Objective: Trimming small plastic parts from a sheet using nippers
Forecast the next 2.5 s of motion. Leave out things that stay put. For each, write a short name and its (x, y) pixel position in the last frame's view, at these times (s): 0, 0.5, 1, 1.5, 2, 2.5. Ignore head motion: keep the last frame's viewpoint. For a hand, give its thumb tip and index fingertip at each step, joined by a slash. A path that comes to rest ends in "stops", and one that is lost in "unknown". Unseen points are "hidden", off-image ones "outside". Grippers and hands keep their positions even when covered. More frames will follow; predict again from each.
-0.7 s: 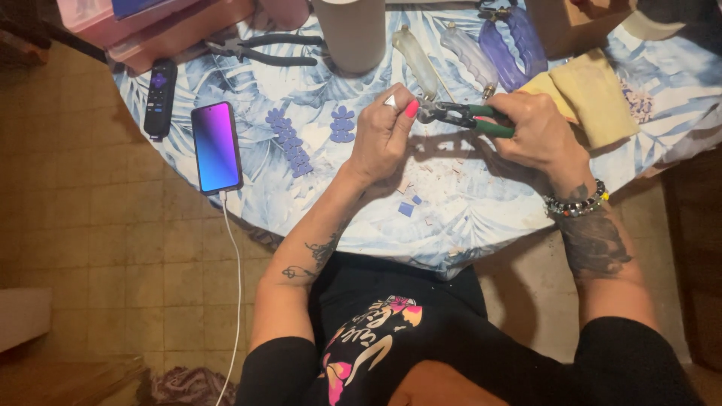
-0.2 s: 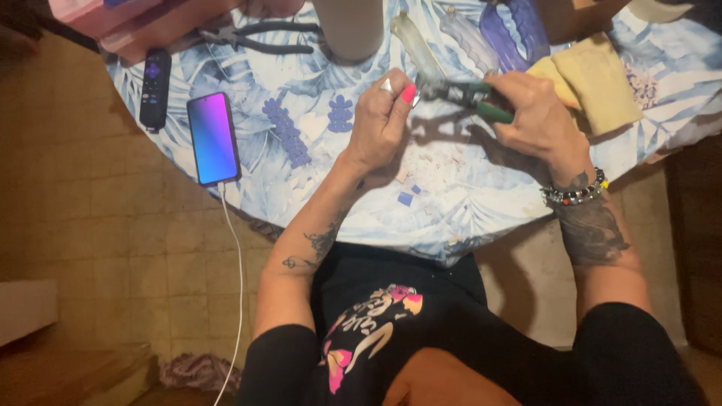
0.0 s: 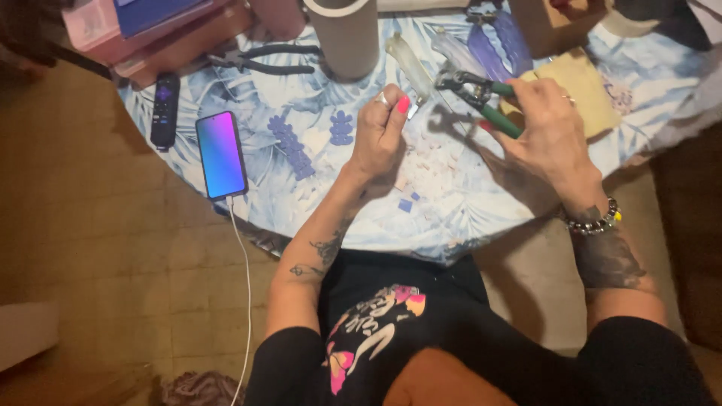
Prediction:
green-handled nippers: (478, 97) (493, 164) (462, 163) stops
left hand: (405, 103)/(398, 124) (424, 134)/(424, 146) (417, 137)/(418, 151) (407, 136)/(408, 147) (402, 138)/(404, 151) (401, 139)/(403, 154)
right hand: (486, 128)/(505, 89) (489, 194)/(504, 165) (466, 189)/(475, 165) (457, 183)/(471, 163) (455, 182)/(469, 164) (461, 185)/(471, 165)

